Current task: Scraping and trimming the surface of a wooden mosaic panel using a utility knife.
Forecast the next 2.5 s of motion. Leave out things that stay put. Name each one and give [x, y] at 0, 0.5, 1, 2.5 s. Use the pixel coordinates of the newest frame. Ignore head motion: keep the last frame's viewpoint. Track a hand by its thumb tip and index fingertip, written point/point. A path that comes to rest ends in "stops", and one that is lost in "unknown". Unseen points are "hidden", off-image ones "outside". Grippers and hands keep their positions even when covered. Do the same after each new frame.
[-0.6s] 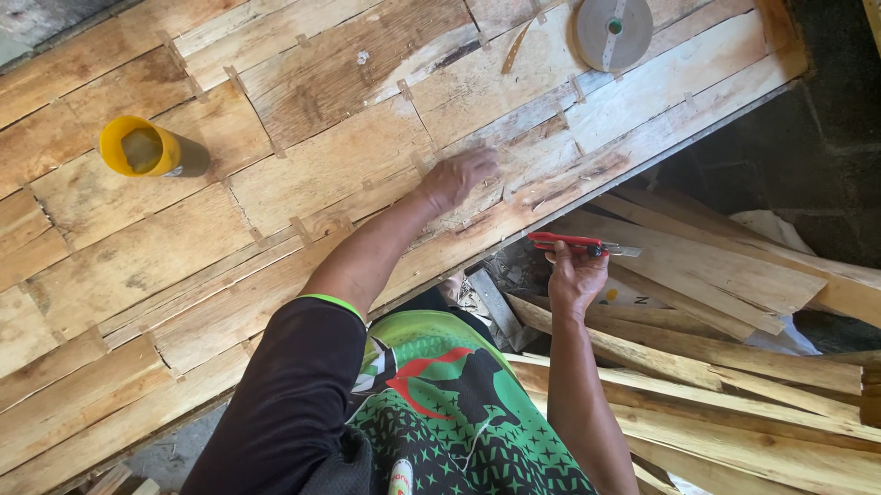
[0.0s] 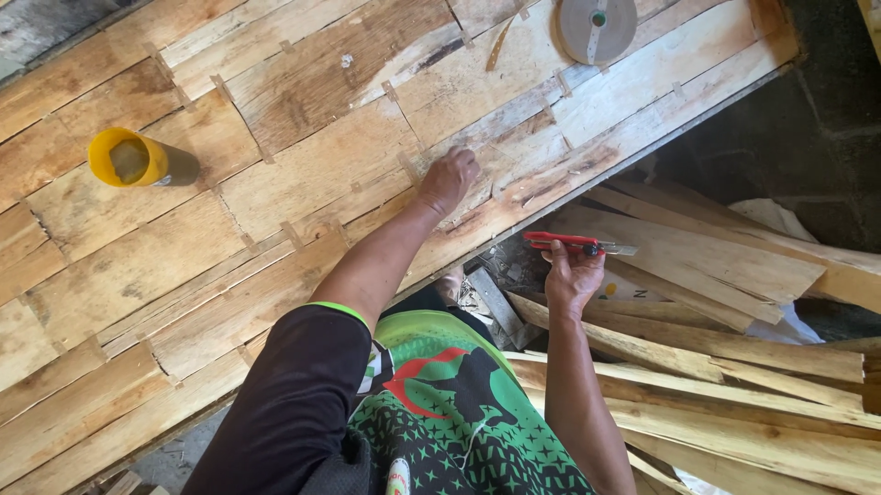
red utility knife: [578, 243] [612, 253] [606, 249] [598, 253]
left hand: [469, 168]/[470, 171] [501, 232]/[500, 233] [457, 191]/[483, 171] [498, 262]/[517, 235]
right hand: [556, 240]/[572, 237] [594, 245]/[616, 244] [586, 242]/[604, 239] [584, 245]/[605, 240]

